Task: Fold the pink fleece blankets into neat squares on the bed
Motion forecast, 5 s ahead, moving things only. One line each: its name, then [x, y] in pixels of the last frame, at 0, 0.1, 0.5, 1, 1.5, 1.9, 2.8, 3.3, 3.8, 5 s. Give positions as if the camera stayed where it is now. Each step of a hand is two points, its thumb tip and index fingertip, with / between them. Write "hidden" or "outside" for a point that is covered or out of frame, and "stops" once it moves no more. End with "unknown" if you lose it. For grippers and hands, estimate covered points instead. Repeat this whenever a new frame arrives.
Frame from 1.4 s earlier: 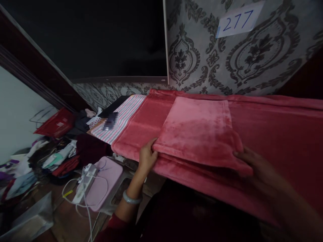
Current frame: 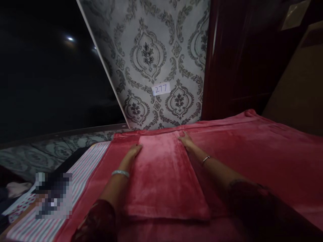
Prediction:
small pink fleece blanket: [164, 171] [165, 173] [163, 173] [164, 174] [164, 176] [165, 176] [164, 177] [165, 175] [166, 178] [167, 177]
left hand: [144, 144]/[142, 144] [146, 139]/[144, 142] [145, 135]/[144, 138] unknown
right hand: [177, 138]/[179, 131] [176, 135]/[179, 130] [175, 133]/[178, 128] [178, 136]/[178, 130] [178, 136]/[179, 130] [178, 137]/[178, 128] [180, 149]/[178, 139] [163, 151]/[166, 141] [164, 149]/[168, 142] [167, 142]/[172, 137]

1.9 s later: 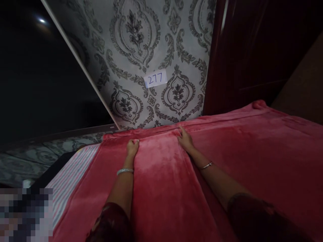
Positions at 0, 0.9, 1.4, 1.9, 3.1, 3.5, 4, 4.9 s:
small pink fleece blanket: [164, 183] [162, 185] [163, 184] [165, 187] [166, 184] [166, 187] [166, 185] [163, 192]
left hand: [138, 140]/[136, 141] [136, 154]/[135, 154] [151, 159]/[145, 149] [151, 160]/[145, 150] [152, 146]/[146, 140] [150, 145]/[146, 140] [158, 172]/[153, 158] [128, 205]/[133, 192]
right hand: [177, 137]/[177, 126] [180, 151]/[178, 139] [160, 155]/[164, 142] [161, 153]/[165, 143] [165, 144]/[170, 136] [166, 143]/[169, 136] [168, 164]/[169, 150] [168, 156]/[166, 147]

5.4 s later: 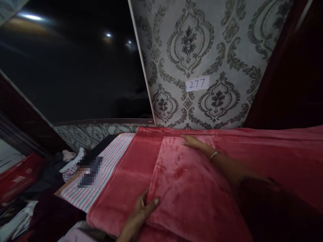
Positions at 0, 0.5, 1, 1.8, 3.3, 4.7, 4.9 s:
small pink fleece blanket: [189, 185] [190, 184] [181, 171] [147, 174] [143, 169] [149, 177] [150, 176]
left hand: [159, 196]/[158, 187] [160, 198]/[156, 185] [141, 193]/[136, 174] [114, 181]/[112, 175] [155, 213]/[166, 197] [145, 167]/[142, 156] [144, 163]/[139, 154]
right hand: [183, 144]/[179, 136] [180, 145]/[178, 141] [179, 118]/[183, 118] [151, 138]/[152, 135] [174, 139]/[172, 134] [158, 168]/[162, 155] [158, 168]/[162, 155]

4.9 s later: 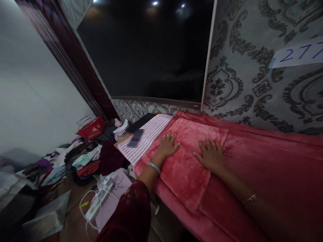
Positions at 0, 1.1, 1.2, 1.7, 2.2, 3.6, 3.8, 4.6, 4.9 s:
small pink fleece blanket: [184, 156] [183, 157] [185, 158] [185, 156] [186, 153] [182, 145] stops
small pink fleece blanket: [278, 185] [278, 185] [278, 185] [278, 185] [278, 185] [278, 185] [319, 197] outside [320, 216]
left hand: [180, 143]/[176, 134] [191, 127]/[188, 122] [192, 127]/[188, 121] [180, 135]/[180, 129] [181, 133]/[181, 127] [229, 139]/[227, 132] [233, 141]/[232, 132] [319, 160]/[316, 158] [293, 143]/[304, 152]

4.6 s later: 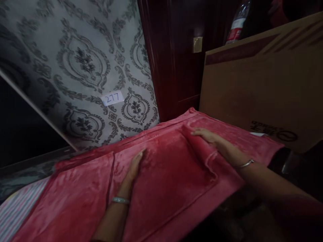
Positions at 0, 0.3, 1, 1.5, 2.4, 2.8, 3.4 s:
small pink fleece blanket: [161, 176] [161, 175] [160, 173] [159, 174] [155, 175] [154, 175] [152, 177]
left hand: [143, 152]/[147, 149] [134, 150]/[142, 150] [131, 148]/[131, 141] [127, 161]/[122, 147] [127, 158]/[120, 148] unknown

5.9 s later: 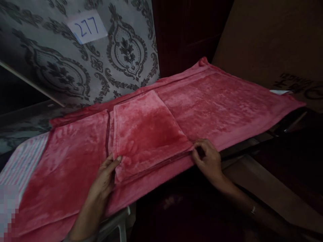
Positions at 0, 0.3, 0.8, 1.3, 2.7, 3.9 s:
small pink fleece blanket: [147, 134] [148, 135] [148, 135] [148, 137] [147, 138] [154, 137]
left hand: [125, 156]/[122, 155] [127, 157]/[123, 156] [124, 156]/[121, 151] [138, 106]/[143, 105] [128, 104]/[127, 100] [118, 114]/[109, 108]
right hand: [195, 147]/[192, 148] [195, 149]/[192, 148] [194, 149]/[192, 150] [191, 149]/[188, 149] [174, 126]/[172, 105] [142, 106]/[141, 102]

